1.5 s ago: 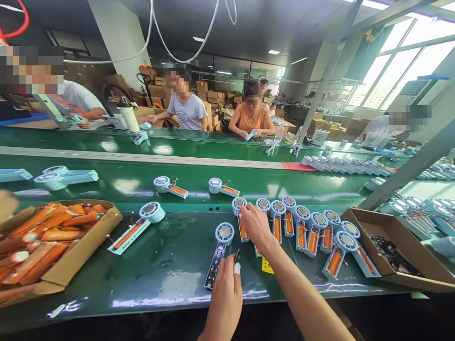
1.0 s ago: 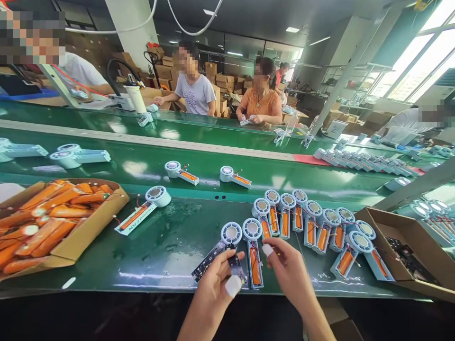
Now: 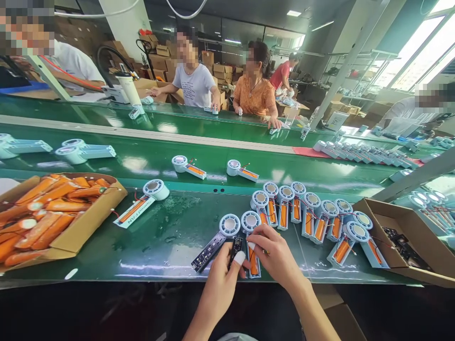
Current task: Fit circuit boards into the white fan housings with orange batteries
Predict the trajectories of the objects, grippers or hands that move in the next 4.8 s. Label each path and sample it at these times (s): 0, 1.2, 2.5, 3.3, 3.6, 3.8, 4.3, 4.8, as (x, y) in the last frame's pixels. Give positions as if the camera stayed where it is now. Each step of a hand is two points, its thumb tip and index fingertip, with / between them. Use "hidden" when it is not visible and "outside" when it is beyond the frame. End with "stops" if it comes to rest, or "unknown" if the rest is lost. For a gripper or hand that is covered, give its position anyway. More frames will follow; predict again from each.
left hand: (244, 253)/(245, 249) (234, 252)/(240, 258) (233, 253)/(238, 242) (235, 250)/(238, 241) (239, 250)/(244, 251) (239, 246)/(240, 251) (237, 251)/(241, 242) (235, 257)/(245, 243)
right hand: (255, 242)/(245, 243) (249, 246)/(242, 246) (267, 250)/(249, 248) (251, 243)/(243, 244) (249, 250)/(240, 250) (247, 248)/(239, 248) (253, 243)/(246, 246) (253, 244)/(248, 250)

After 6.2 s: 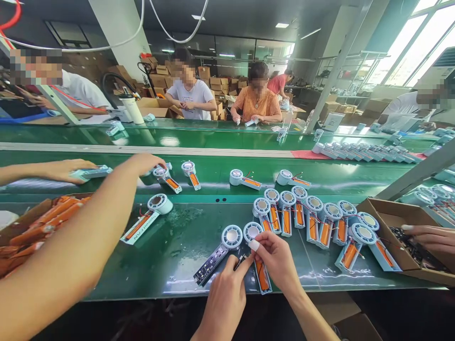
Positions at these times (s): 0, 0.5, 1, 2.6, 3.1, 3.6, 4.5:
white fan housing with orange battery: (257, 255) (253, 255) (253, 256) (258, 265) (255, 261) (258, 261) (262, 261)
black circuit board: (241, 259) (237, 262) (238, 266) (277, 282) (285, 281) (278, 285) (272, 273)
left hand: (233, 277)/(254, 256) (238, 263)/(239, 247) (239, 267)/(244, 254) (249, 253)/(258, 268) (251, 251)/(260, 256) unknown
right hand: (251, 243)/(252, 244) (252, 252)/(248, 252) (252, 256)/(248, 258) (265, 260)/(258, 261) (269, 259)/(266, 249) (275, 282)/(283, 293) (271, 266)/(269, 281)

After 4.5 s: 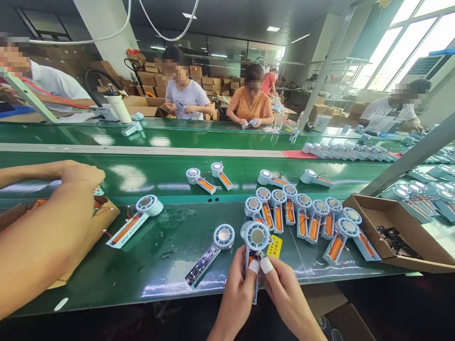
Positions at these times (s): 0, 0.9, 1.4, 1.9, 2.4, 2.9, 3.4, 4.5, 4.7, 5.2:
white fan housing with black circuit board: (212, 253) (212, 253) (212, 253) (212, 249) (214, 249) (213, 248) (214, 250) (217, 248) (224, 248) (208, 169)
white fan housing with orange battery: (254, 258) (251, 248) (255, 248) (246, 245) (247, 245) (247, 244) (247, 244) (248, 244) (242, 240) (217, 164)
black circuit board: (264, 268) (253, 255) (258, 256) (249, 252) (249, 251) (248, 251) (250, 251) (251, 251) (245, 246) (240, 203)
left hand: (254, 257)/(253, 245) (252, 251)/(252, 241) (209, 267)/(209, 250) (211, 270)/(213, 256) (211, 269)/(212, 253) (213, 265)/(216, 250) (212, 265)/(215, 251) (220, 266)/(220, 253) (210, 256)/(222, 251) (193, 247)/(197, 245)
right hand: (262, 262)/(261, 276) (265, 276)/(261, 243) (257, 271)/(262, 244) (255, 268)/(248, 251) (255, 268)/(249, 245) (255, 269)/(247, 245) (254, 269)/(247, 246) (240, 277)/(240, 254) (230, 272)/(234, 253) (208, 179)/(214, 174)

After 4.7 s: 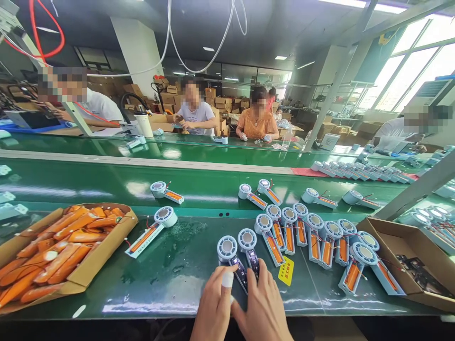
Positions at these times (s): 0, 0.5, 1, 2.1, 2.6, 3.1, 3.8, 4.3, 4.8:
white fan housing with black circuit board: (235, 265) (220, 183) (238, 186) stops
white fan housing with orange battery: (253, 258) (230, 179) (245, 183) stops
black circuit board: (255, 265) (251, 219) (248, 187) stops
white fan housing with orange battery: (252, 196) (252, 196) (252, 196) (230, 245) (236, 250) (235, 251) (232, 256) (233, 257) (229, 277)
white fan housing with orange battery: (269, 191) (269, 191) (272, 189) (248, 244) (251, 253) stops
black circuit board: hidden hidden hidden hidden hidden hidden hidden (215, 260) (203, 284)
left hand: (224, 272)/(234, 268) (206, 262)/(209, 259) unknown
right hand: (240, 292)/(245, 271) (221, 193)/(227, 188) (261, 190)/(265, 185) (237, 253)/(245, 261) (381, 235)/(372, 240) (403, 231)/(399, 239) (229, 260)/(221, 253) (237, 272)/(228, 260) (226, 288)/(215, 278)

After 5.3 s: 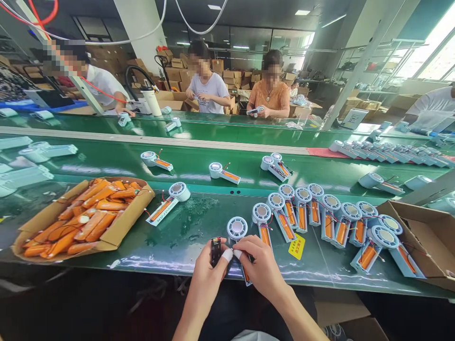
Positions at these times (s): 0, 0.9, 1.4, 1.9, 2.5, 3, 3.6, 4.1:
black circuit board: (215, 252) (227, 255) (224, 257) (219, 257) (214, 261) (217, 259) (220, 257) (219, 262)
left hand: (230, 248)/(227, 242) (224, 263)/(232, 266) (225, 257)/(226, 273) (219, 258)/(226, 252) (217, 261)/(221, 248) (224, 254)/(229, 247) (222, 256)/(222, 246) (221, 261)/(225, 250)
right hand: (239, 250)/(230, 251) (238, 251)/(236, 260) (239, 250)/(229, 253) (255, 249)/(250, 241) (239, 243)/(236, 234) (234, 257)/(226, 256) (235, 251)/(226, 252) (233, 249)/(225, 252)

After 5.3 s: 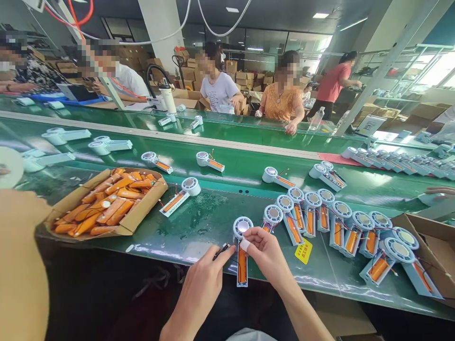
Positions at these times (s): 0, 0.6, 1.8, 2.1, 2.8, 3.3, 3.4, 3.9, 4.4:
white fan housing with orange battery: (242, 249) (243, 250) (241, 257) (241, 262) (234, 251) (238, 255) stops
black circuit board: (221, 252) (229, 255) (258, 278) (262, 286) (258, 257) (248, 264) (251, 262) (258, 267) (260, 267)
left hand: (218, 261)/(236, 246) (225, 257)/(232, 246) (239, 244)/(241, 258) (242, 254)/(245, 253) (237, 245)/(236, 242) (233, 247)/(240, 246) (237, 250)/(241, 242) (242, 248)/(242, 245) (241, 246)/(246, 244)
right hand: (242, 243)/(241, 239) (242, 244)/(232, 245) (243, 256)/(240, 257) (250, 265)/(247, 264) (257, 254)/(255, 259) (242, 255)/(254, 284) (245, 253)/(254, 280) (251, 265)/(249, 256) (260, 271)/(254, 247)

